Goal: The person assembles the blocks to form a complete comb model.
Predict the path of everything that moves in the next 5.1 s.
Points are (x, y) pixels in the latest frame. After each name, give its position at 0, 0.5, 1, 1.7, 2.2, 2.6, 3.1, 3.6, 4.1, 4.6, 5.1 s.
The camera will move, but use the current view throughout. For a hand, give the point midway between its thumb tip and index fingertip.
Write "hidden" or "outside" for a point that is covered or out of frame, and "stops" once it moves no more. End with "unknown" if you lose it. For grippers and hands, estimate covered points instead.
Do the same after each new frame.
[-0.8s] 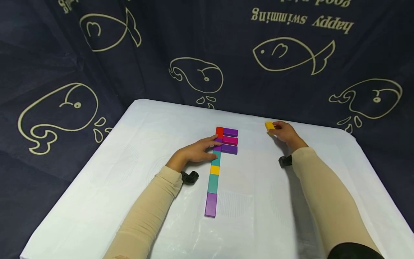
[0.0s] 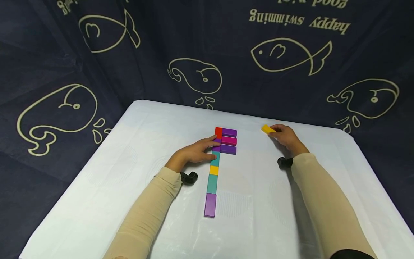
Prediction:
yellow rectangular block: (268, 130) (266, 133) (264, 137) (257, 144) (251, 148) (244, 152) (237, 156) (234, 159) (232, 159) (230, 159) (228, 158)
right hand: (272, 130) (270, 133) (267, 137) (260, 144) (253, 149) (247, 153) (240, 157) (236, 160) (234, 160) (232, 160) (230, 160)

